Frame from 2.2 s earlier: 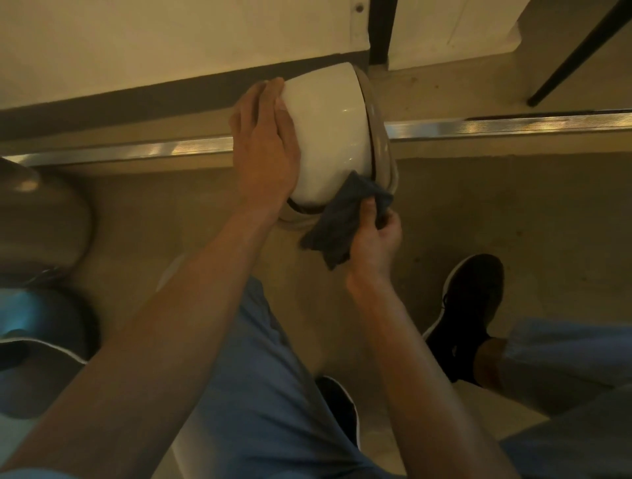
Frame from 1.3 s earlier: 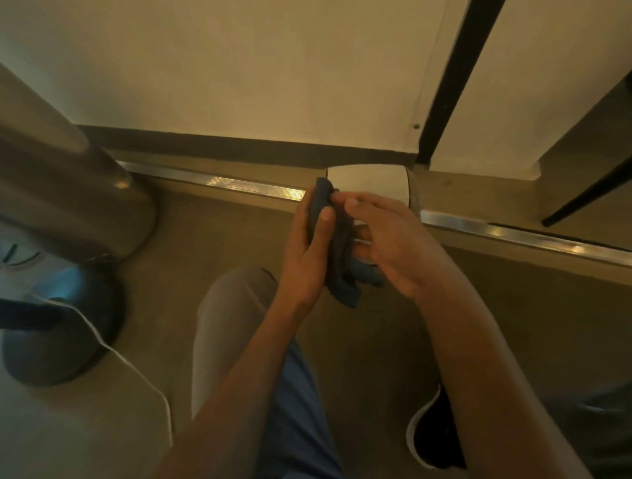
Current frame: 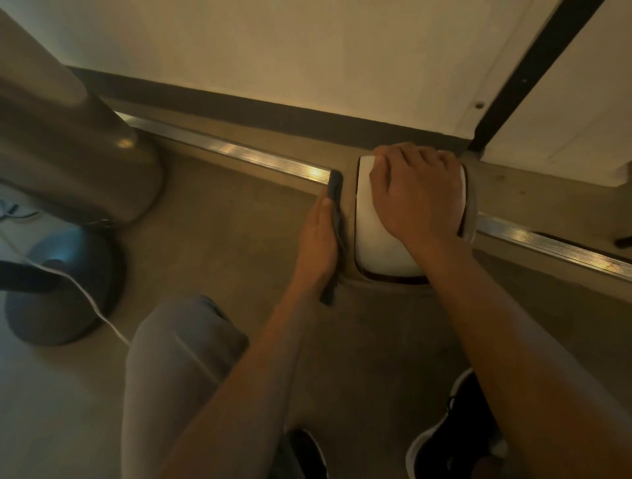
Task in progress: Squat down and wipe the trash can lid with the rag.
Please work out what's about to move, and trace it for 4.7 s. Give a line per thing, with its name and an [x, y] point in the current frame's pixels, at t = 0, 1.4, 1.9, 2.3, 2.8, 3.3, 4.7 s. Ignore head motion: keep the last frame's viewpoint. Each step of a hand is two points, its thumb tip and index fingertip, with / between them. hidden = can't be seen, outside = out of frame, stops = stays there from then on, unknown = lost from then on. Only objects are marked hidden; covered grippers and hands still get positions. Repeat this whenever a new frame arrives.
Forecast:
dark blue-gray rag: [335, 232] [313, 180] [333, 171] [332, 172] [330, 174] [305, 185] [334, 218]
left hand: [326, 201]/[343, 201] [365, 158]/[379, 160] [393, 154]/[405, 155] [394, 155]/[405, 155] [386, 154]/[397, 156] [357, 158]/[370, 156] [325, 214]/[331, 199]

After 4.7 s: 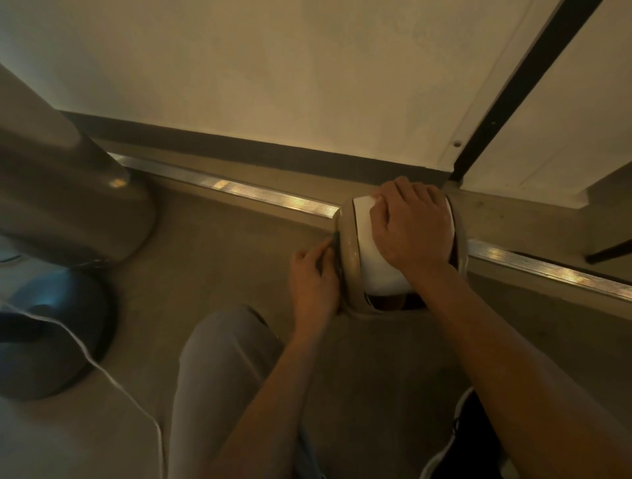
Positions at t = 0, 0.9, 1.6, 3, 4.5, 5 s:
dark blue-gray rag: [336, 252] [347, 261] [365, 220] [354, 240] [384, 246] [382, 248]
left hand: [327, 249]/[331, 234] [359, 280]/[362, 254] [358, 226]/[360, 205] [382, 268]/[386, 233] [386, 252]/[386, 219] [379, 248]/[378, 218]
right hand: [384, 199]/[383, 199] [385, 199]/[384, 199] [397, 193]/[387, 192] [410, 209]/[403, 194] [440, 193]/[420, 194] [437, 195]/[419, 194]

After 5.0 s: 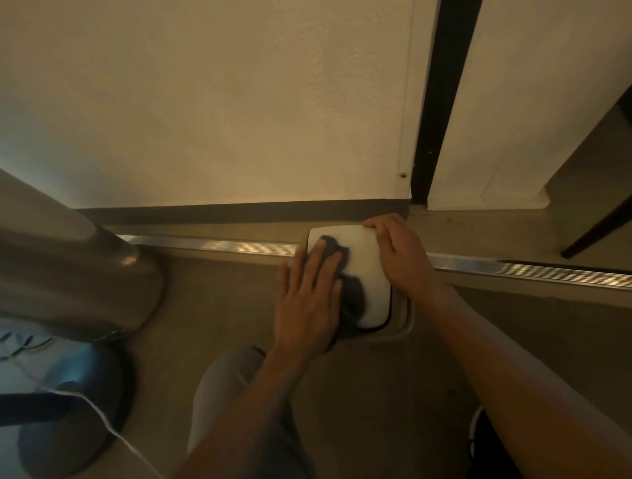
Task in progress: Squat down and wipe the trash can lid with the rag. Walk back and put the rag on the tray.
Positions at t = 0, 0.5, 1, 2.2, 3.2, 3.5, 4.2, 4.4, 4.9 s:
dark blue-gray rag: [339, 279] [334, 280] [353, 262] [340, 251] hidden hidden hidden hidden hidden
left hand: [334, 280]/[332, 254] [329, 278]/[329, 252] [350, 258]/[344, 230] [311, 248]/[314, 237] outside/[325, 138] unknown
right hand: [379, 225]/[367, 227] [379, 226]/[367, 229] [378, 226]/[367, 229] [353, 229]/[350, 215] unknown

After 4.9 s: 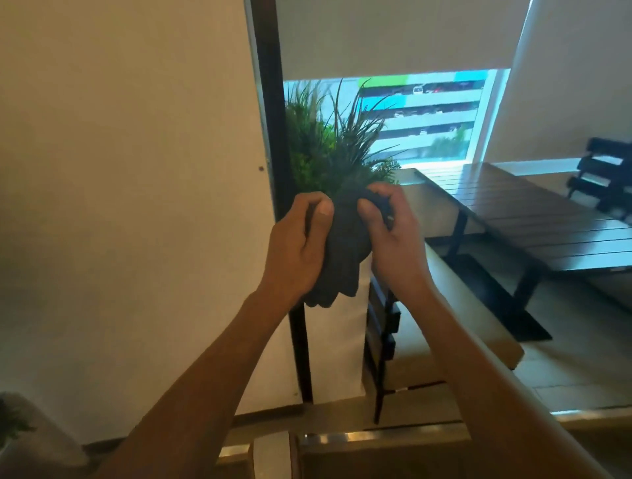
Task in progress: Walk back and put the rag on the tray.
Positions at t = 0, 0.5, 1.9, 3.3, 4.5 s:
dark blue-gray rag: [343, 247] [460, 240] [514, 424] outside outside
left hand: [324, 203]/[331, 204] [443, 183]/[449, 175] [503, 374]/[506, 367] outside outside
right hand: [364, 200]/[365, 190] [485, 180]/[487, 167] [557, 397]/[535, 390] outside outside

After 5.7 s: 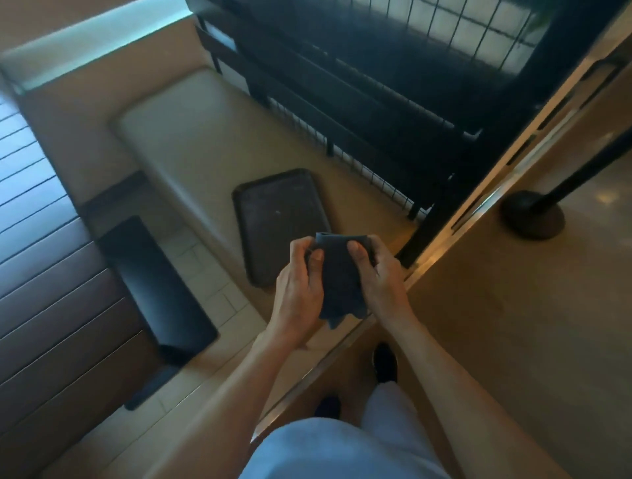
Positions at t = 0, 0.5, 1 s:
dark blue-gray rag: [340, 277] [323, 200] [303, 229]
left hand: [316, 251]/[317, 247] [300, 190]/[296, 189] [284, 217]/[283, 219]
right hand: [351, 242]/[346, 247] [325, 175]/[323, 186] [300, 219]/[300, 216]

